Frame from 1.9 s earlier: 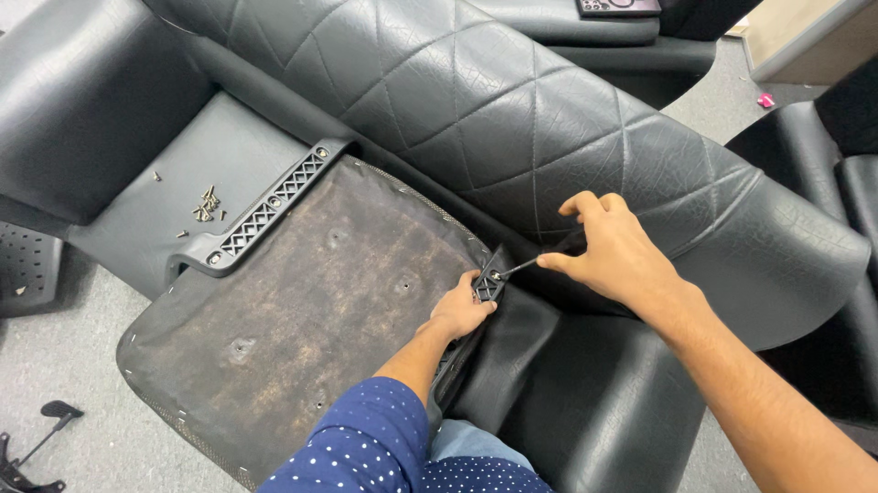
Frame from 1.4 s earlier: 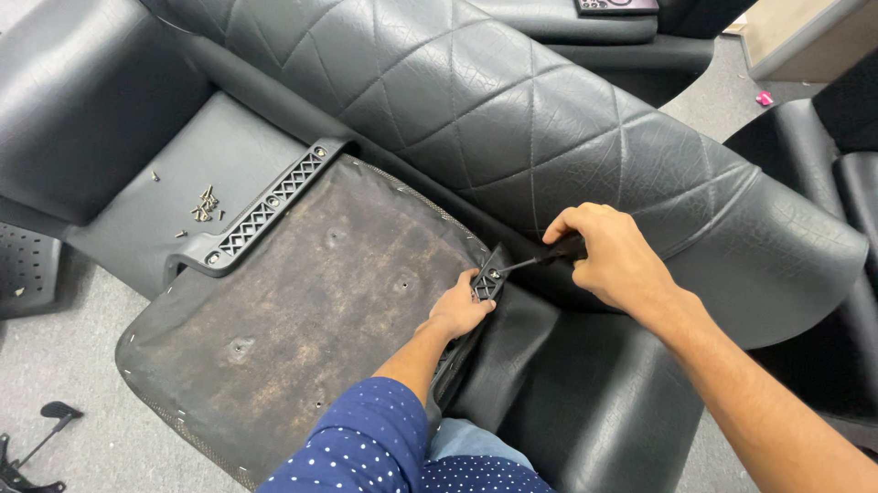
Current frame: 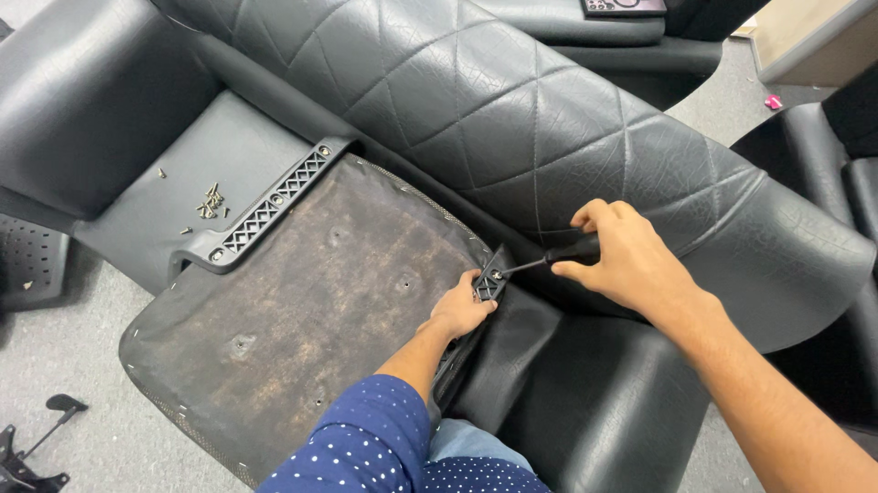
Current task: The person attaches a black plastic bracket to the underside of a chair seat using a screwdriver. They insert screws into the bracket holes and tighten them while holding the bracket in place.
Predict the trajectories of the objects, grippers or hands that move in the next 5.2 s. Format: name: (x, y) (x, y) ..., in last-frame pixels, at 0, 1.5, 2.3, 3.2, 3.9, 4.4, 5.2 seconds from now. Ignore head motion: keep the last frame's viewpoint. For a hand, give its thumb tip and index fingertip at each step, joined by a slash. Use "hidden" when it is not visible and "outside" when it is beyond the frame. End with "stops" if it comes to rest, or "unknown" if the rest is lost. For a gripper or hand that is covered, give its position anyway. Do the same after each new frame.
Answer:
black-handled screwdriver: (557, 255) (564, 257) (571, 255) (543, 248) (546, 238) (540, 234) (546, 229)
left hand: (492, 306)/(474, 272) (496, 280)/(493, 256) (502, 281)/(491, 270) (492, 277)/(480, 268) (559, 260)/(553, 236) (557, 256)/(546, 222) (551, 253)/(550, 214)
right hand: (555, 263)/(578, 217) (573, 257)/(591, 224) (578, 258)/(589, 231) (532, 257)/(554, 227) (549, 232)/(549, 199) (553, 224)/(558, 208) (556, 223)/(560, 199)

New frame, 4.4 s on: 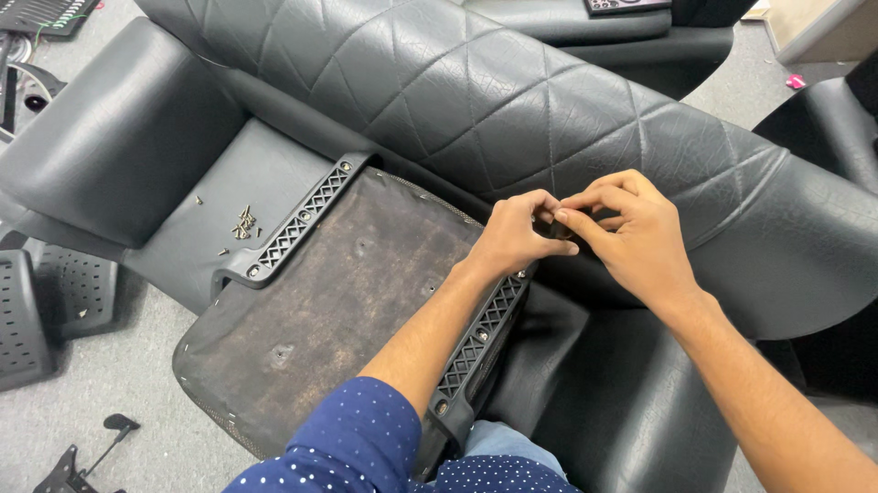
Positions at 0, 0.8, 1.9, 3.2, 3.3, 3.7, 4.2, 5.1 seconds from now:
left hand: (573, 247)/(560, 216) (567, 245)/(563, 207) (564, 247)/(560, 205) (566, 250)/(555, 218) (562, 242)/(560, 210) (564, 249)/(562, 205) (555, 244)/(558, 210) (559, 245)/(554, 216)
right hand: (565, 215)/(569, 200) (568, 214)/(571, 191) (563, 209)/(562, 193) (561, 211)/(563, 192) (566, 210)/(565, 182) (565, 206)/(569, 187) (565, 223)/(560, 193) (573, 218)/(560, 190)

